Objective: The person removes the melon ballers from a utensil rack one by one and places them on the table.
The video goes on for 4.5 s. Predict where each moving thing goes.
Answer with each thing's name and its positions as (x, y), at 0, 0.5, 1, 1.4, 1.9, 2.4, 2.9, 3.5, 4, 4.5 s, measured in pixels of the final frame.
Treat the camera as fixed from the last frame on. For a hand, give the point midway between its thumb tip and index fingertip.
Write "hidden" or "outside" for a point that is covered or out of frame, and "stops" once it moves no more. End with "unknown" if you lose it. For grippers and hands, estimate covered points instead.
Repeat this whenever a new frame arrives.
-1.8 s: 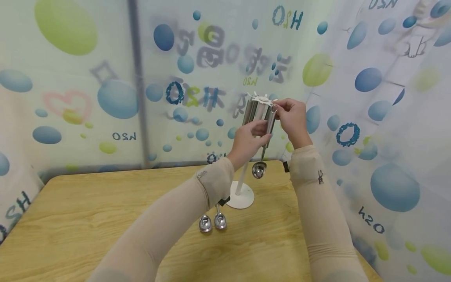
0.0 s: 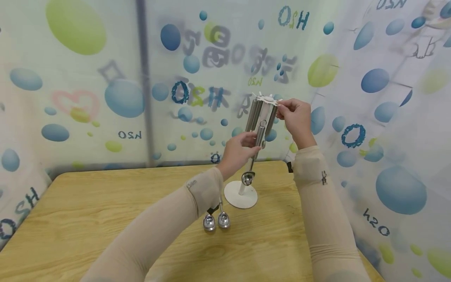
large steel scoop: (256, 151) (248, 155) (240, 158) (231, 160) (222, 161) (216, 162) (210, 165) (202, 170) (198, 173) (193, 176)
left hand: (256, 141) (248, 145) (240, 149) (231, 150) (222, 150) (216, 152) (209, 155) (201, 160) (196, 162) (192, 165)

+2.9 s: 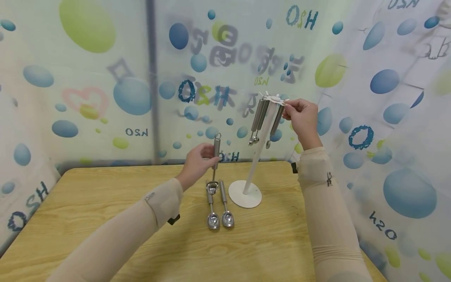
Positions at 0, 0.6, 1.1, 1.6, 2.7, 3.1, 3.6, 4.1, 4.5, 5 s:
large steel scoop: (215, 164) (207, 169) (203, 171) (198, 174) (194, 187) (193, 193) (193, 198) (195, 202) stops
left hand: (214, 154) (206, 158) (202, 160) (198, 163) (191, 173) (190, 179) (189, 185) (191, 188) (193, 191) (192, 193)

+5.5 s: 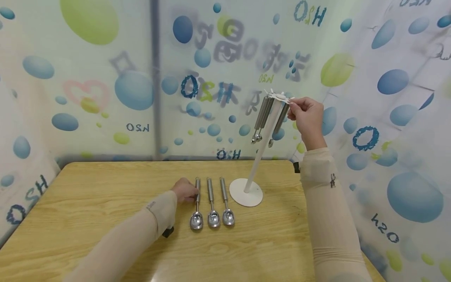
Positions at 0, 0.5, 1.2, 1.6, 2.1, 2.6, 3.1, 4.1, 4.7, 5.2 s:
left hand: (193, 192) (194, 192) (192, 184) (199, 173) (210, 175) (214, 172) (224, 154) (244, 126) (255, 123) (259, 121)

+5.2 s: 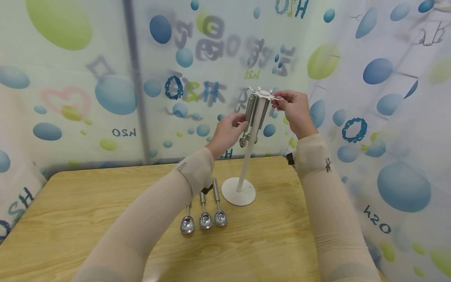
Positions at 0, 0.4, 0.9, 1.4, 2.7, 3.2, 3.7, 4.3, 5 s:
small steel melon baller: (247, 120) (247, 123) (243, 123) (242, 123) (216, 135) (206, 143) (197, 152) (191, 158) (179, 169)
left hand: (244, 119) (248, 120) (245, 117) (243, 115) (216, 130) (205, 139) (196, 148) (190, 154) (178, 164)

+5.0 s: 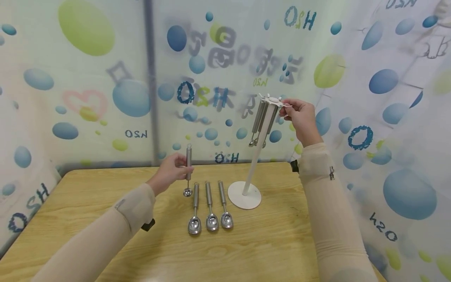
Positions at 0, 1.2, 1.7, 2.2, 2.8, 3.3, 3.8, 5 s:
small steel melon baller: (188, 170) (178, 192) (177, 201) (177, 205) (178, 206) (179, 204) (179, 203) (181, 209)
left hand: (187, 166) (179, 186) (178, 194) (178, 200) (179, 200) (178, 199) (179, 198) (192, 166)

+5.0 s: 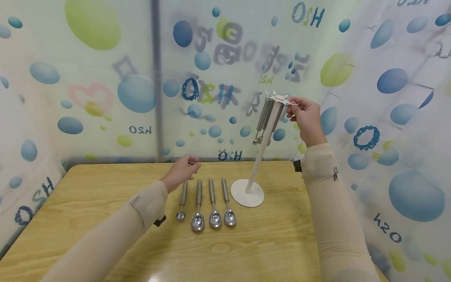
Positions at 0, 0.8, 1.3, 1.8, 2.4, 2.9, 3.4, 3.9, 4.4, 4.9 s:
left hand: (196, 163) (236, 125) (248, 117) (255, 118) (261, 115) (260, 116) (260, 118) stops
right hand: (285, 101) (285, 102) (285, 101) (285, 101) (285, 102) (283, 101) (278, 97) (292, 94) (288, 97) (284, 96)

